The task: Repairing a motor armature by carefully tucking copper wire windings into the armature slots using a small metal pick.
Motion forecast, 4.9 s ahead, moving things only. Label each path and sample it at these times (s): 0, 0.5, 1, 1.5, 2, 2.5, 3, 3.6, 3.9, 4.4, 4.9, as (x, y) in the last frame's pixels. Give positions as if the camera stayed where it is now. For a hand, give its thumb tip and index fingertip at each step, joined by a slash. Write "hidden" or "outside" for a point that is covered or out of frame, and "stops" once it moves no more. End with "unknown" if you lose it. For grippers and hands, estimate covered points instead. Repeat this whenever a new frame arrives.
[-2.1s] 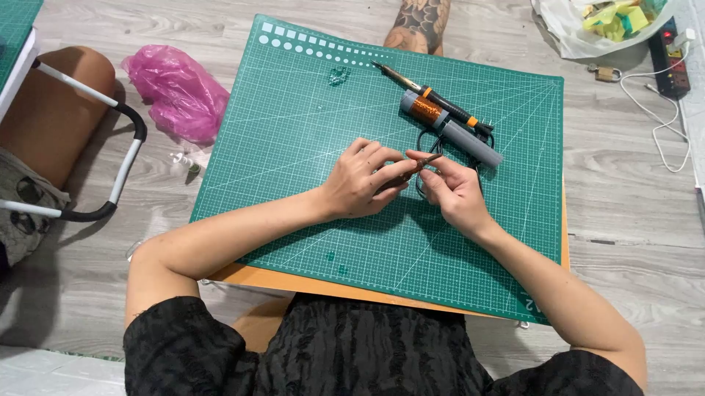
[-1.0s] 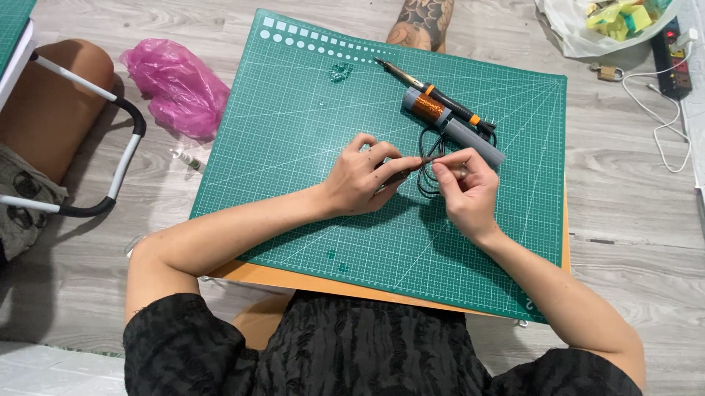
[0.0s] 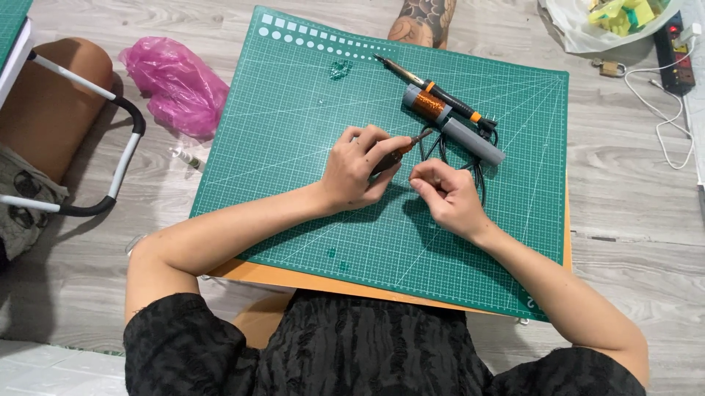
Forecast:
copper-wound motor armature: (389, 160) (389, 169) (398, 191) (396, 194) (399, 197) (398, 199) (400, 184) (393, 169) (398, 180) (397, 189) (399, 195)
left hand: (396, 159)/(413, 137) (401, 169)/(418, 148) (411, 192)/(432, 180) (405, 204)/(425, 181) (407, 207)/(429, 193) (410, 206)/(426, 198) (410, 194)/(422, 193) (406, 179)/(421, 167) (408, 188)/(423, 173) (411, 198)/(423, 176) (409, 203)/(429, 191)
right hand: (414, 181)/(407, 179) (417, 177)/(408, 176) (429, 168)/(429, 165) (428, 179)/(431, 181) (427, 187)/(433, 188) (427, 191)/(433, 192) (431, 189)/(438, 192) (427, 172)/(432, 175) (423, 180)/(426, 179) (428, 181)/(425, 179) (431, 177)/(436, 176)

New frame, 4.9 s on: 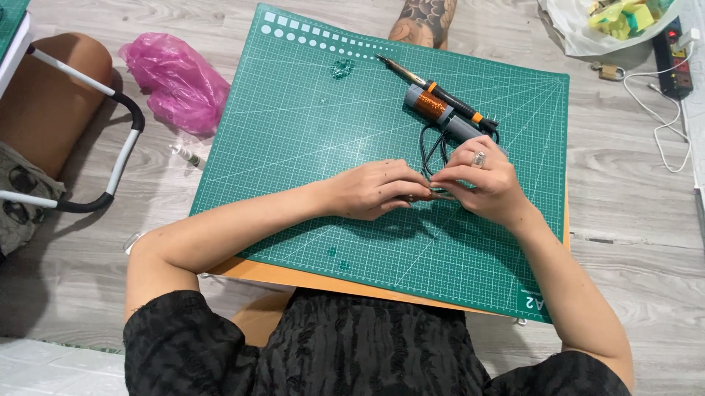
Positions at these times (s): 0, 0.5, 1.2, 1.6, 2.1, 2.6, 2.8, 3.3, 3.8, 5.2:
copper-wound motor armature: (401, 195) (403, 196) (401, 196) (401, 182) (403, 178) (395, 166) (389, 157) (391, 157) (404, 199) (400, 170)
left hand: (410, 202)/(431, 192) (410, 205)/(427, 184) (409, 201)/(426, 189) (409, 182)/(429, 173) (409, 181)/(429, 170) (403, 169)/(420, 148) (401, 159)/(413, 134) (405, 158)/(416, 131) (412, 206)/(433, 196) (409, 175)/(424, 162)
right hand: (433, 177)/(438, 177) (432, 182)/(443, 182) (424, 188)/(438, 191) (431, 174)/(440, 178) (439, 164)/(442, 165) (444, 159)/(444, 159) (431, 167)/(423, 166) (433, 173)/(423, 177) (434, 170)/(435, 171) (441, 167)/(429, 174)

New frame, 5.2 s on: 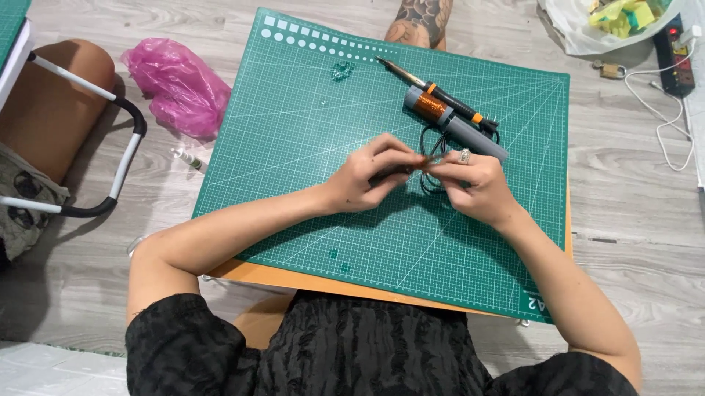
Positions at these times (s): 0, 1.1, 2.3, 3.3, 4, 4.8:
copper-wound motor armature: (398, 169) (399, 182) (393, 168) (394, 162) (398, 174) (404, 191)
left hand: (406, 174)/(422, 161) (406, 186)/(420, 177) (402, 171)/(424, 160) (402, 164)/(419, 141) (405, 178)/(422, 157) (409, 193)/(427, 182)
right hand: (439, 165)/(426, 173) (428, 175)/(435, 174) (436, 167)/(435, 168) (422, 177)/(415, 173) (427, 171)/(421, 171) (432, 177)/(440, 179)

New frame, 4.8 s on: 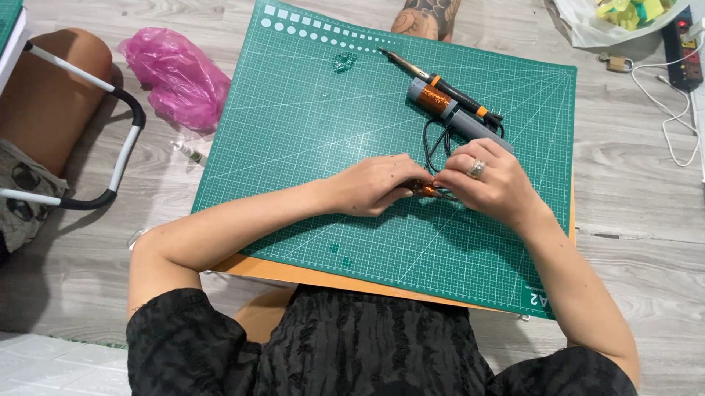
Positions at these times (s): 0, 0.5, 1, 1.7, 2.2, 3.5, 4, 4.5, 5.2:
copper-wound motor armature: (407, 186) (406, 191) (403, 181) (405, 176) (405, 177) (399, 164) (397, 190) (391, 175) (393, 176)
left hand: (411, 188)/(430, 177) (410, 194)/(424, 181) (412, 191)/(419, 182) (409, 180)/(423, 177) (406, 177)/(418, 180) (399, 165)/(421, 157) (414, 195)/(421, 182) (410, 179)/(414, 162) (412, 183)/(420, 167)
right hand: (435, 172)/(443, 174) (430, 176)/(432, 177) (428, 177)/(430, 177) (427, 179)/(438, 175) (433, 184)/(441, 182) (429, 176)/(443, 150) (426, 188)/(422, 167) (424, 181)/(422, 173) (419, 178)/(415, 154)

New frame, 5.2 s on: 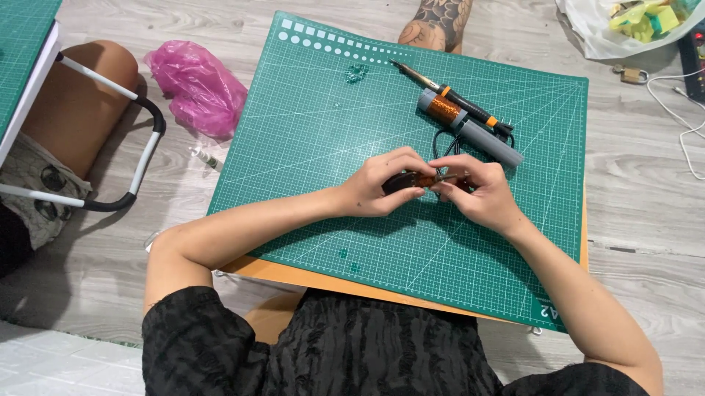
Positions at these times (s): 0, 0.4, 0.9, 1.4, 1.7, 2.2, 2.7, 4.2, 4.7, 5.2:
copper-wound motor armature: (405, 181) (408, 180) (409, 183) (409, 182) (410, 185) (410, 185) (412, 183) (423, 166) (440, 153) (445, 152)
left hand: (424, 189)/(433, 173) (424, 186)/(428, 164) (419, 188)/(425, 162) (429, 192)/(428, 170) (429, 195)/(429, 173) (426, 195)/(432, 174) (426, 193)/(435, 169) (412, 177)/(418, 155) (417, 168)/(414, 150) (416, 168)/(415, 148)
right hand: (431, 184)/(428, 161) (437, 184)/(433, 171) (433, 186)/(432, 172) (435, 182)/(429, 165) (439, 185)/(425, 171) (442, 187)/(432, 172) (438, 186)/(434, 173) (459, 157)/(451, 144) (478, 146)/(467, 132) (486, 145)/(472, 134)

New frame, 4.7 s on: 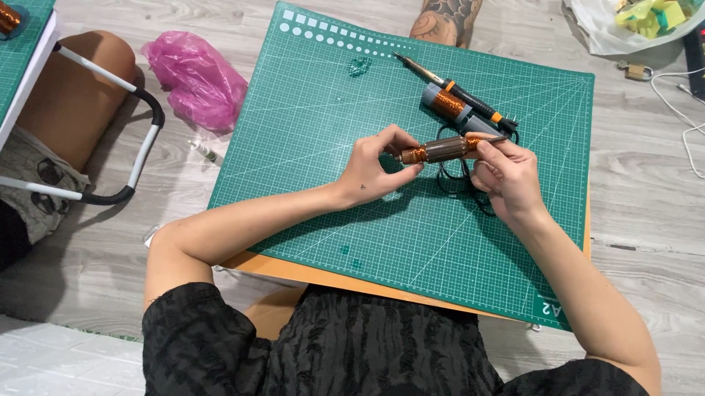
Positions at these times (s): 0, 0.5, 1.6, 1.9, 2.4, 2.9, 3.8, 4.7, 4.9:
copper-wound motor armature: (444, 150) (449, 149) (455, 149) (450, 153) (445, 155) (454, 148) (443, 153) (458, 142) (457, 142)
left hand: (420, 165)/(417, 146) (419, 165)/(418, 144) (426, 162)/(423, 145) (426, 170)/(419, 153) (426, 173)/(407, 159) (426, 164)/(420, 145) (425, 173)/(426, 143) (421, 158)/(418, 135) (424, 160)/(420, 138)
right hand: (483, 143)/(472, 129) (490, 142)/(477, 131) (497, 141)/(485, 127) (491, 144)/(478, 132) (487, 148)/(475, 136) (495, 142)/(485, 131) (483, 148)/(471, 135) (500, 140)/(488, 126) (497, 140)/(487, 127)

